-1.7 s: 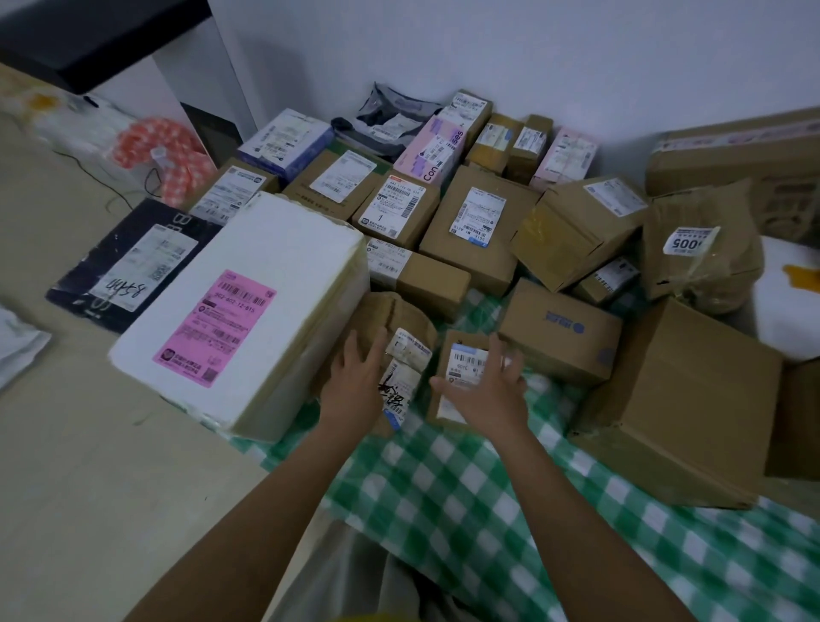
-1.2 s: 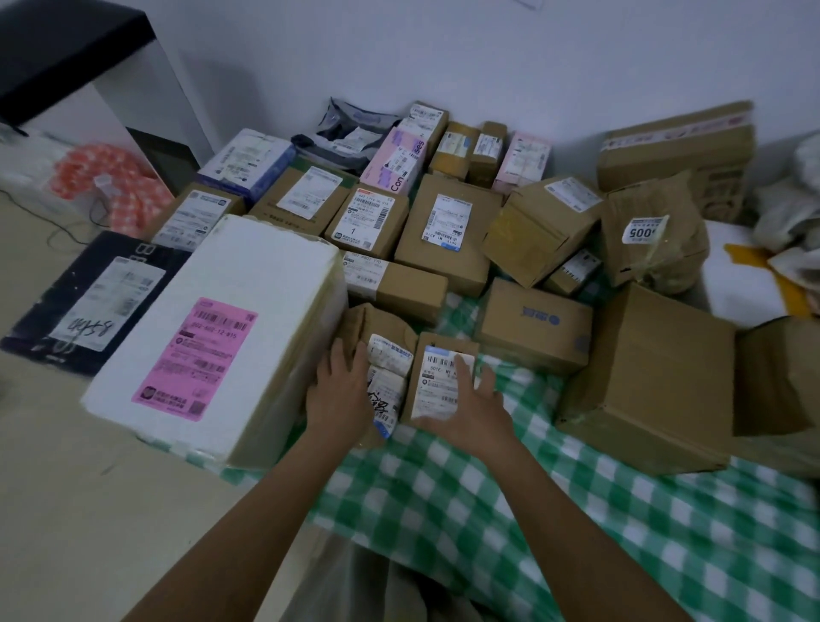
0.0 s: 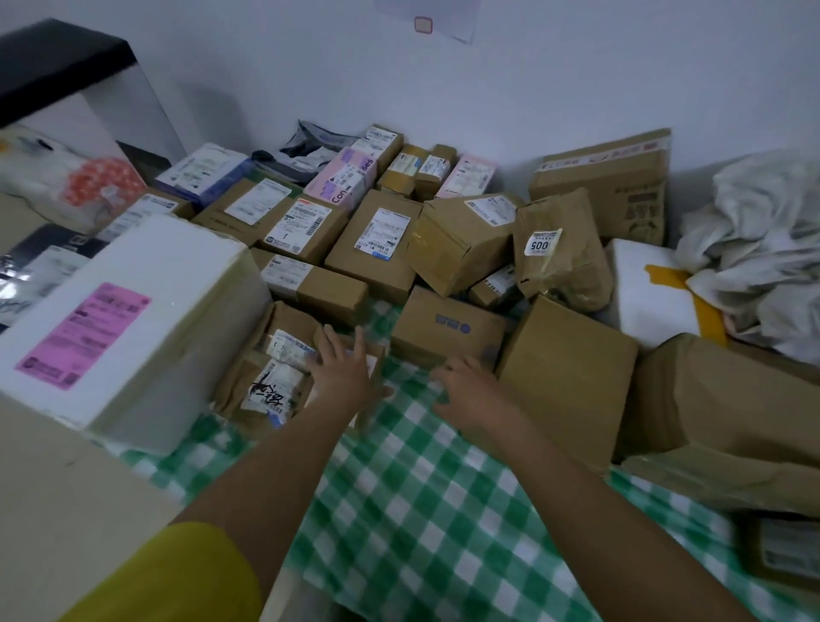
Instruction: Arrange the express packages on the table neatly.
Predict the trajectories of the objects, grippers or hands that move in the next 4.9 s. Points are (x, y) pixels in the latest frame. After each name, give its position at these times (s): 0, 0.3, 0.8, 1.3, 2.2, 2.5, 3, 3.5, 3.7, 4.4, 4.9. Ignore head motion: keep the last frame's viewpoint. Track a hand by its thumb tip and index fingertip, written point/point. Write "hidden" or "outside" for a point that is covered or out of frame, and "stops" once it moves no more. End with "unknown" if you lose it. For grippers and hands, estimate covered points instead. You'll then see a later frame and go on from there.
small flat brown box with barcode label: (356, 382) (359, 382) (345, 423) (333, 435) stops
long brown box with white label: (464, 240) (464, 240) (464, 240) (464, 240) (481, 222) (476, 212) (473, 170) (456, 205) (459, 217) (495, 202) (493, 194)
dented brown box with 5005 sticker: (561, 249) (561, 249) (561, 249) (561, 249) (570, 261) (582, 254) stops
left hand: (397, 385)/(354, 323) (394, 384)/(351, 323) (382, 408)/(355, 355) (411, 316)/(400, 288) (485, 224)/(441, 187) (474, 195)/(418, 173) (453, 222)/(397, 166) (418, 189)/(398, 196) (432, 182)/(418, 196) (462, 179)/(468, 182) (465, 165)/(465, 171)
right hand: (431, 398)/(431, 372) (416, 404)/(416, 376) (415, 372)/(415, 347) (443, 270)/(452, 247) (567, 247)/(574, 205) (540, 219)/(543, 200) (468, 181)/(486, 207) (485, 205)/(474, 230) (491, 201)/(478, 234) (517, 189)/(520, 211) (519, 168)/(506, 198)

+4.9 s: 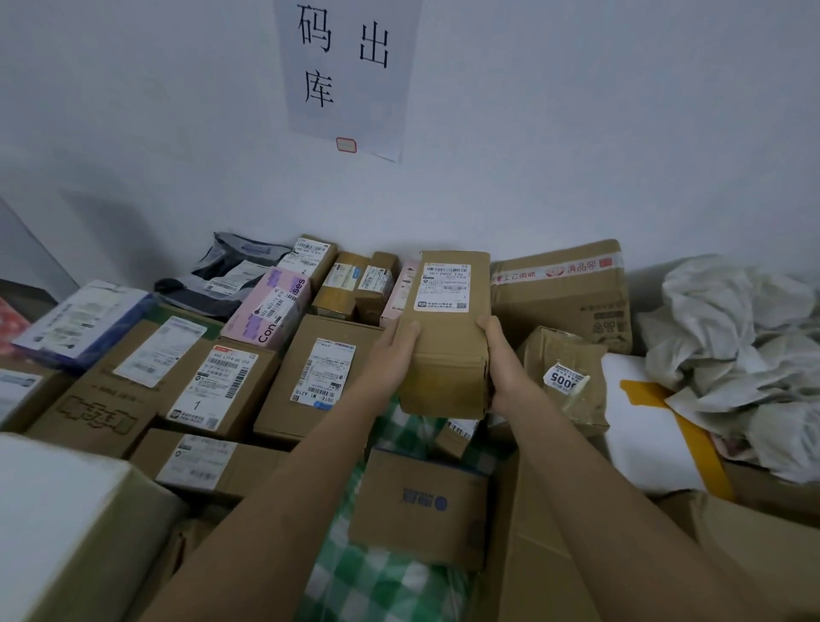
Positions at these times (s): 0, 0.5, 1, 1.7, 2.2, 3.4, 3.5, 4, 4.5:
tiny brown box with white label: (457, 435) (457, 435) (457, 435) (457, 435) (457, 435) (420, 398) (413, 398) (411, 396) (427, 415)
left hand: (414, 316)/(413, 311) (414, 319)/(407, 310) (403, 315)/(399, 308) (414, 396)/(414, 347) (421, 369)/(428, 339) (367, 392)/(370, 376) (368, 393)/(371, 378) (371, 406)/(380, 401) (366, 473)/(370, 455)
right hand: (476, 313)/(463, 334) (481, 327)/(469, 341) (468, 332)/(448, 354) (409, 400)/(451, 334) (448, 387)/(451, 335) (424, 413)/(425, 377) (419, 415)/(418, 377) (425, 406)/(429, 381) (417, 546)/(412, 449)

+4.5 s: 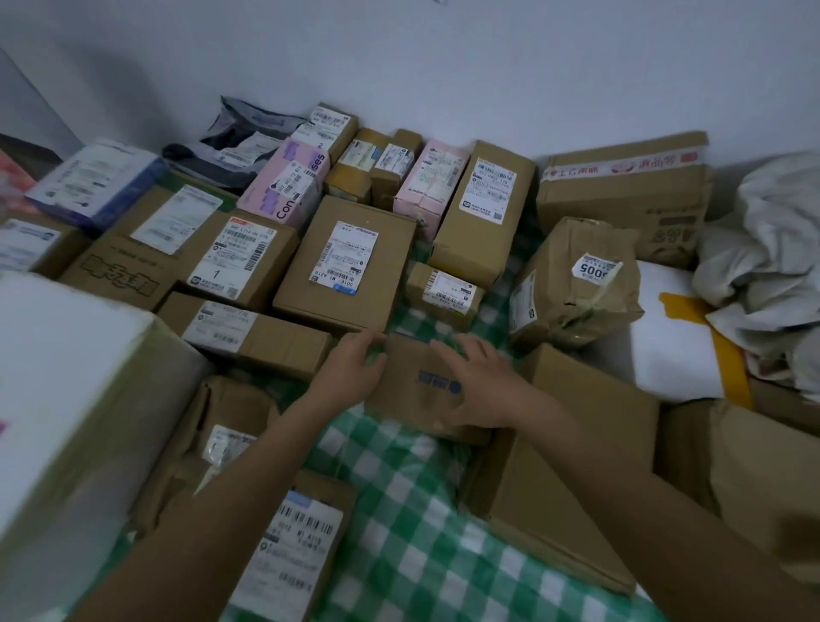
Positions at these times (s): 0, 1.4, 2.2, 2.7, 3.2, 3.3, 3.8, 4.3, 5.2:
brown box with blue logo: (429, 387) (420, 367) (420, 375) (423, 386) (426, 351) stops
left hand: (385, 354)/(389, 339) (405, 377)/(396, 356) (435, 411)/(389, 340) (412, 422)/(404, 381) (415, 398)/(413, 341) (410, 398)/(402, 335) (397, 391)/(387, 344) (532, 304)/(534, 279) (590, 162)/(574, 167)
right hand: (431, 421)/(432, 336) (432, 422)/(444, 343) (435, 372)/(444, 369) (439, 408)/(450, 389) (435, 369)/(447, 352) (443, 373)/(458, 351) (474, 407)/(459, 379) (613, 300)/(599, 279) (711, 145)/(721, 152)

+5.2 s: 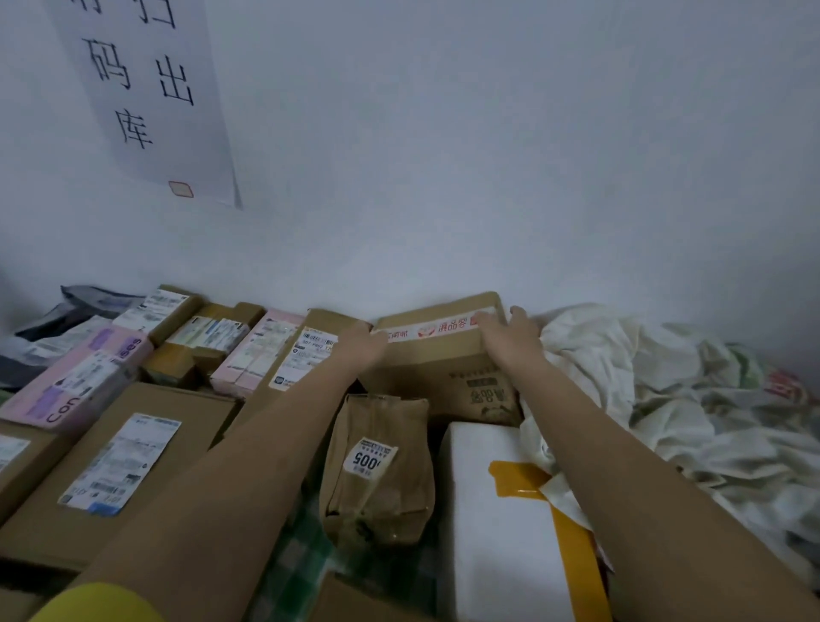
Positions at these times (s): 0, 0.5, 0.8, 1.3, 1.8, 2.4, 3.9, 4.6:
brown box with red-printed white tape: (439, 357) (440, 351) (441, 312) (369, 307) outside hidden outside outside
left hand: (385, 331)/(381, 332) (381, 329)/(373, 332) (353, 272)/(350, 271) (178, 216)/(189, 232) outside unknown
right hand: (481, 310)/(507, 310) (478, 309)/(492, 313) (504, 270)/(519, 267) (494, 260)/(499, 247) unknown

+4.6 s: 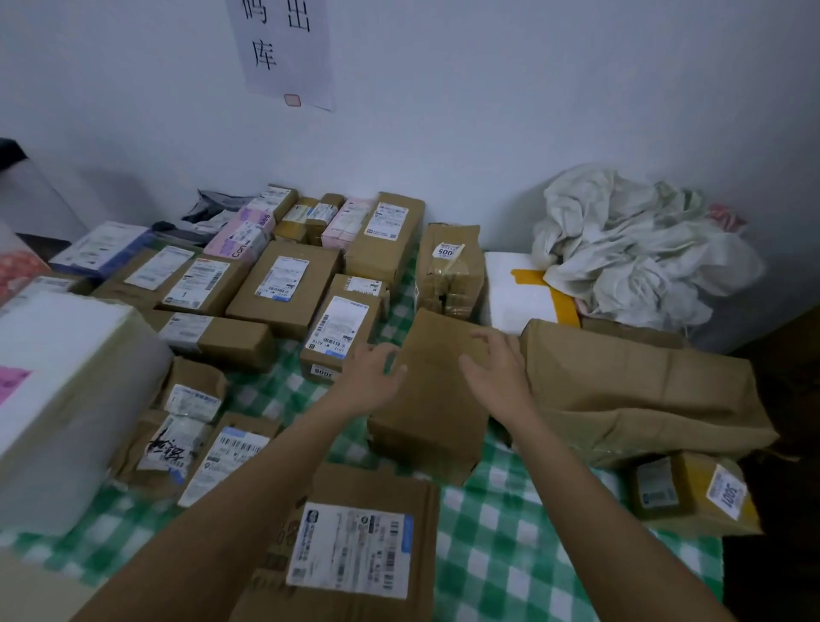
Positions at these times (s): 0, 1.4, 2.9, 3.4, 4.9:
dented brown box with 5005 sticker: (450, 268) (445, 260) (414, 186) (410, 209) (446, 228)
left hand: (408, 367)/(400, 351) (439, 259)/(425, 245) (405, 255)/(407, 179) (410, 243)/(392, 186) (422, 265)/(429, 240)
right hand: (464, 354)/(467, 330) (444, 252)/(474, 233) (476, 162)/(460, 202) (437, 221)/(451, 236) (448, 260)/(446, 243)

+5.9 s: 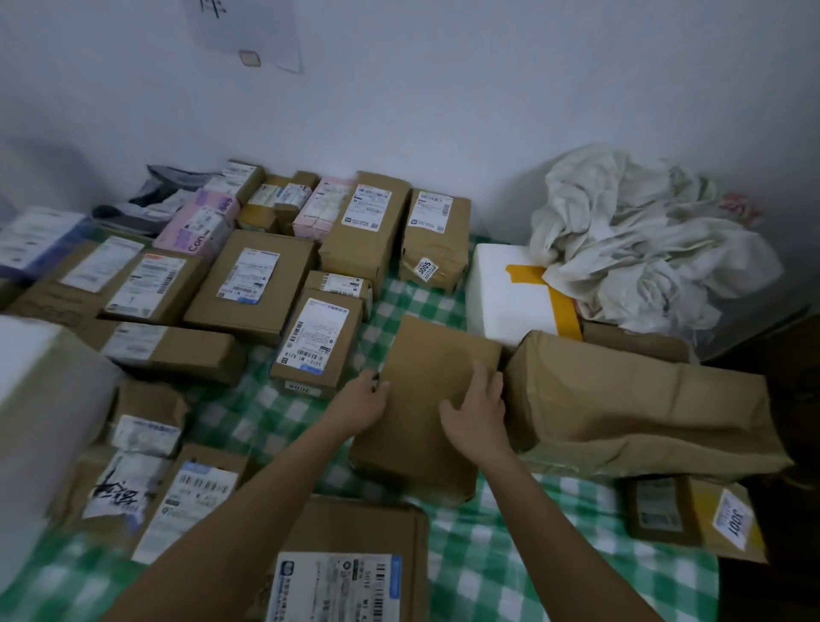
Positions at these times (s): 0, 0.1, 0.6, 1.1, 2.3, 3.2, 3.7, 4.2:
large plain brown box with 2097 label: (423, 404) (419, 403) (396, 394) (400, 368) (384, 385) (415, 331) (422, 319) (420, 316)
left hand: (390, 378)/(377, 368) (387, 377)/(374, 369) (343, 367)/(347, 349) (357, 336)/(357, 353) (398, 367)/(330, 342) (385, 335)/(365, 309) (396, 347)/(378, 305) (395, 350)/(382, 315)
right hand: (444, 398)/(478, 357) (441, 392)/(471, 350) (439, 365)/(458, 348) (434, 338)/(473, 333) (433, 379)/(442, 378) (444, 346)/(465, 326) (433, 360)/(464, 325) (434, 359)/(452, 318)

